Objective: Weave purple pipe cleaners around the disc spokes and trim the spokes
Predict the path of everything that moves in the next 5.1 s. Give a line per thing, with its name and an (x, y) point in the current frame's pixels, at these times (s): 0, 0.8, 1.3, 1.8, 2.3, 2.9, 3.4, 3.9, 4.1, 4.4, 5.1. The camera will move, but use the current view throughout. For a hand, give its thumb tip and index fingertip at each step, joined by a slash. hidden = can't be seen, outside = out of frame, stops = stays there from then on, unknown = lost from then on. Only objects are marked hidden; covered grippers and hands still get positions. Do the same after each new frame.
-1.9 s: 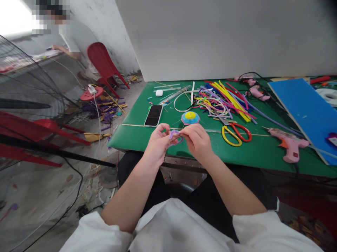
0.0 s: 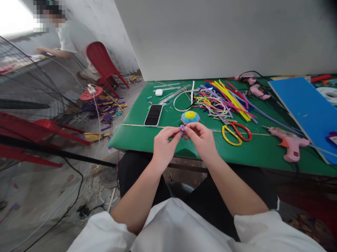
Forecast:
purple pipe cleaner: (183, 129) (182, 132) (180, 133) (182, 133) (181, 134) (180, 136) (180, 140) (181, 136) (180, 133) (179, 134) (176, 132)
left hand: (183, 133)/(184, 130) (180, 132)/(181, 129) (178, 133)/(181, 130) (179, 135)/(182, 132) (181, 133)/(180, 130) (179, 133)/(176, 126) (180, 134)/(172, 129) (178, 140)/(180, 134) (179, 143)/(186, 138) (180, 143)/(185, 139) (176, 136)/(176, 134)
right hand: (186, 129)/(184, 130) (185, 128)/(184, 129) (183, 131)/(182, 132) (185, 131)/(185, 130) (182, 133)/(183, 131) (182, 133)/(182, 132) (181, 134)/(181, 133) (184, 131)/(185, 131) (183, 132)/(184, 131) (181, 133)/(182, 133) (179, 134)/(184, 129)

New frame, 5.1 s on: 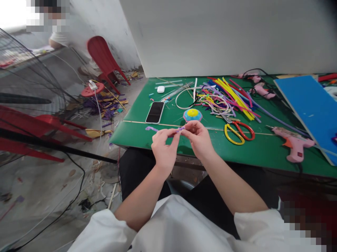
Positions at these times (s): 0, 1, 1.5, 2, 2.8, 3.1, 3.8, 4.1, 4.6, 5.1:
left hand: (179, 133)/(178, 131) (180, 129)/(174, 125) (182, 132)/(174, 119) (182, 135)/(175, 119) (182, 132)/(178, 124) (179, 129)/(172, 125) (183, 133)/(178, 120) (184, 135)/(179, 125) (182, 131)/(177, 121) (181, 129)/(171, 122)
right hand: (182, 131)/(187, 127) (182, 131)/(183, 124) (184, 132)/(182, 129) (186, 131)/(183, 132) (183, 133)/(184, 135) (183, 134)/(180, 135) (185, 132)/(184, 133) (185, 133)/(184, 134) (185, 133)/(184, 131) (184, 130)/(183, 131)

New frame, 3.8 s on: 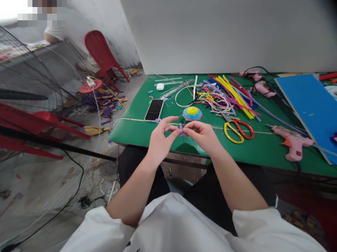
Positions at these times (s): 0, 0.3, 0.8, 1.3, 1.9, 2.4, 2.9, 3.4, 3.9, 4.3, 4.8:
left hand: (182, 130)/(178, 118) (183, 133)/(178, 123) (181, 129)/(176, 118) (180, 126)/(170, 120) (181, 134)/(181, 121) (182, 133)/(178, 123) (175, 131)/(177, 128) (176, 130)/(178, 128) (179, 129)/(179, 129) (181, 129)/(180, 124) (181, 130)/(176, 122)

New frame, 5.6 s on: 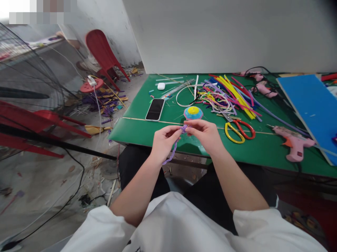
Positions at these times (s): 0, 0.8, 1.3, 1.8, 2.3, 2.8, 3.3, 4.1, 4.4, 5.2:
purple pipe cleaner: (178, 138) (178, 138) (183, 133) (183, 132) (180, 143) (184, 143) (189, 141) (193, 139) (181, 131) (185, 142)
left hand: (183, 131)/(183, 128) (184, 131)/(183, 130) (187, 135)/(186, 133) (186, 134)/(184, 133) (187, 135)/(186, 135) (184, 135)/(182, 129) (182, 132)/(177, 127) (183, 132)/(180, 129) (182, 131)/(180, 128) (184, 135)/(181, 120)
right hand: (186, 129)/(185, 122) (186, 130)/(183, 128) (188, 131)/(188, 133) (188, 131)/(187, 131) (189, 133)/(188, 132) (186, 132)/(183, 132) (184, 135)/(179, 132) (185, 132)/(184, 134) stops

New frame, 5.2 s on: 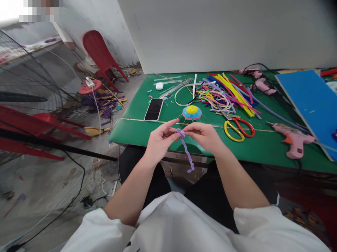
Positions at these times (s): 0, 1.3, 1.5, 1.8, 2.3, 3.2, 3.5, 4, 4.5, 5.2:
purple pipe cleaner: (184, 142) (183, 128) (183, 128) (183, 129) (185, 131) (182, 134) (181, 132) (180, 133) (183, 129) (179, 133)
left hand: (182, 135)/(178, 120) (181, 133)/(184, 126) (181, 134)/(184, 126) (179, 134)/(183, 127) (180, 137)/(186, 128) (181, 139)/(186, 136) (181, 134)/(181, 133) (182, 134)/(181, 133) (183, 132)/(183, 129) (182, 133)/(182, 135)

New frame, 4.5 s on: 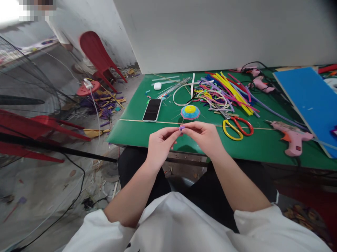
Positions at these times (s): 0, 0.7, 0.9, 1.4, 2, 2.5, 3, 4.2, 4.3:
purple pipe cleaner: (181, 130) (177, 133) (178, 132) (178, 131) (178, 130) (178, 130) (180, 131) (182, 146) (184, 147)

